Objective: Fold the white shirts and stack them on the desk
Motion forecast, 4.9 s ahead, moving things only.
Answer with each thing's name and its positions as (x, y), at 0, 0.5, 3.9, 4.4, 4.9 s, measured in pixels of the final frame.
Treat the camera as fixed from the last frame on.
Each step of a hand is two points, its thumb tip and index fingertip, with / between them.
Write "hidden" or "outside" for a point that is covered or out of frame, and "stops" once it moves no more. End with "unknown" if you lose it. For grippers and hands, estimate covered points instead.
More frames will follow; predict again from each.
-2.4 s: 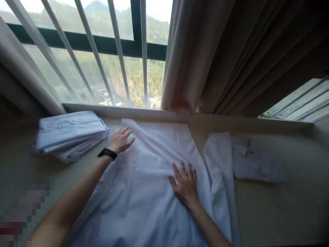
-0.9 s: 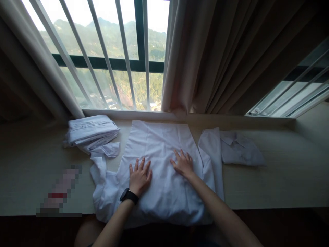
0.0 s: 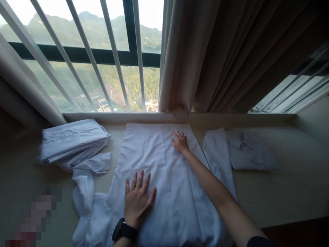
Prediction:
white long-sleeved shirt: (159, 182) (162, 185) (164, 202) (165, 207) (162, 202)
left hand: (154, 189)/(151, 173) (156, 193)/(155, 179) (171, 213)/(168, 193) (174, 219)/(171, 195) (173, 222)/(171, 197)
right hand: (173, 139)/(174, 133) (228, 175)/(226, 175) outside outside (236, 91)/(223, 97)

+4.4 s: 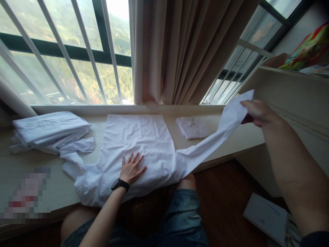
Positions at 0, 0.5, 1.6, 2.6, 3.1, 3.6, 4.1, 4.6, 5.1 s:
left hand: (145, 167)/(144, 156) (145, 168)/(144, 157) (143, 166)/(144, 156) (139, 148)/(138, 141) (134, 120)/(131, 118) (133, 121)/(131, 118) (156, 169)/(153, 166) (170, 176)/(170, 175) (142, 133)/(139, 130)
right hand: (240, 103)/(240, 103) (171, 88)/(166, 91) (167, 148)/(169, 148) (170, 148)/(171, 149) (169, 147)/(170, 148) stops

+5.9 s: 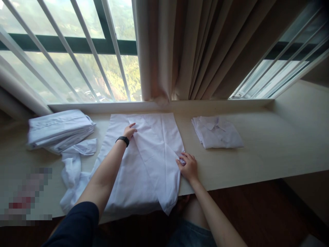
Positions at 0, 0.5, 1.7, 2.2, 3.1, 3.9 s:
white long-sleeved shirt: (143, 163) (142, 162) (135, 166) (134, 171) (133, 177) (127, 188)
left hand: (137, 131)/(136, 123) (134, 123)/(134, 116) (159, 184)/(161, 172) (162, 238)/(167, 216) (22, 191)/(37, 185) (124, 232)/(128, 228)
right hand: (178, 160)/(178, 158) (178, 159)/(178, 158) (177, 160)/(178, 158) (177, 161)/(179, 159) (177, 163)/(179, 160) (102, 171)/(98, 179)

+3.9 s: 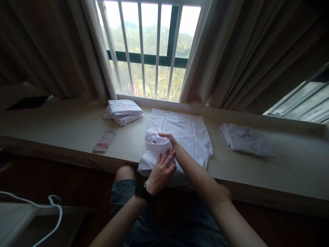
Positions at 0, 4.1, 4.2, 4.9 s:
left hand: (173, 168)/(174, 169) (164, 149)/(164, 140) (167, 142)/(168, 134) (153, 138)/(149, 137)
right hand: (159, 133)/(156, 137) (238, 112)/(242, 109) (239, 104)/(243, 101) (210, 109)/(212, 104)

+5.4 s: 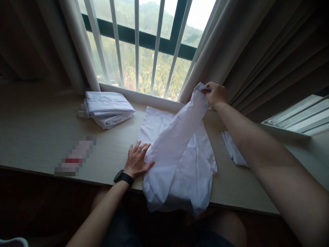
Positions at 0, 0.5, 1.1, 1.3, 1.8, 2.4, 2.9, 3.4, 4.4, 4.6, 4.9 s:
white long-sleeved shirt: (177, 159) (176, 157) (176, 159) (175, 158) (176, 160) (175, 158) (179, 160) (178, 162) (180, 164) (180, 164) (181, 166)
left hand: (153, 162)/(152, 145) (150, 156)/(151, 145) (146, 153)/(144, 144) (146, 153)/(145, 143) (146, 153)/(144, 142) (146, 154)/(144, 145) (150, 157)/(145, 147) (150, 165)/(142, 151) (151, 171)/(148, 162) (153, 173)/(148, 162) (153, 197)/(144, 185)
right hand: (202, 91)/(205, 89) (186, 107)/(187, 106) (172, 127)/(176, 123) (172, 127)/(173, 122) (161, 119)/(162, 115) (177, 148)/(175, 140) (183, 171)/(182, 161) (190, 178)/(190, 166) (215, 207)/(213, 207) (208, 206)/(212, 204) (209, 211)/(212, 205)

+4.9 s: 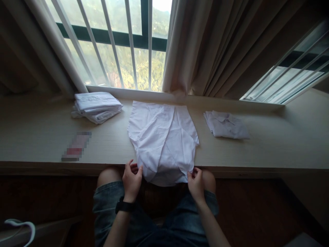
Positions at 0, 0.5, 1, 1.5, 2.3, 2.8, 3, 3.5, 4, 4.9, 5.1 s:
white long-sleeved shirt: (163, 142) (162, 143) (161, 142) (163, 142) (163, 141) (170, 141) (170, 142) (168, 142) (167, 140) (170, 142) (170, 143)
left hand: (141, 166)/(133, 159) (139, 171)/(139, 167) (136, 150)/(129, 142) (131, 146)/(131, 143) (133, 131)/(132, 123) (168, 136)/(171, 129) (156, 140)/(157, 133) (153, 152)/(154, 143) (152, 153)/(154, 141) (144, 171)/(142, 168) (145, 171)/(143, 168)
right hand: (188, 171)/(192, 168) (166, 152)/(165, 145) (157, 146)/(157, 138) (157, 146)/(157, 139) (156, 146)/(156, 139) (158, 146)/(158, 138) (158, 146)/(158, 140) (153, 123)/(152, 123) (160, 99)/(160, 93) (160, 149)/(156, 142) (161, 147)/(156, 140)

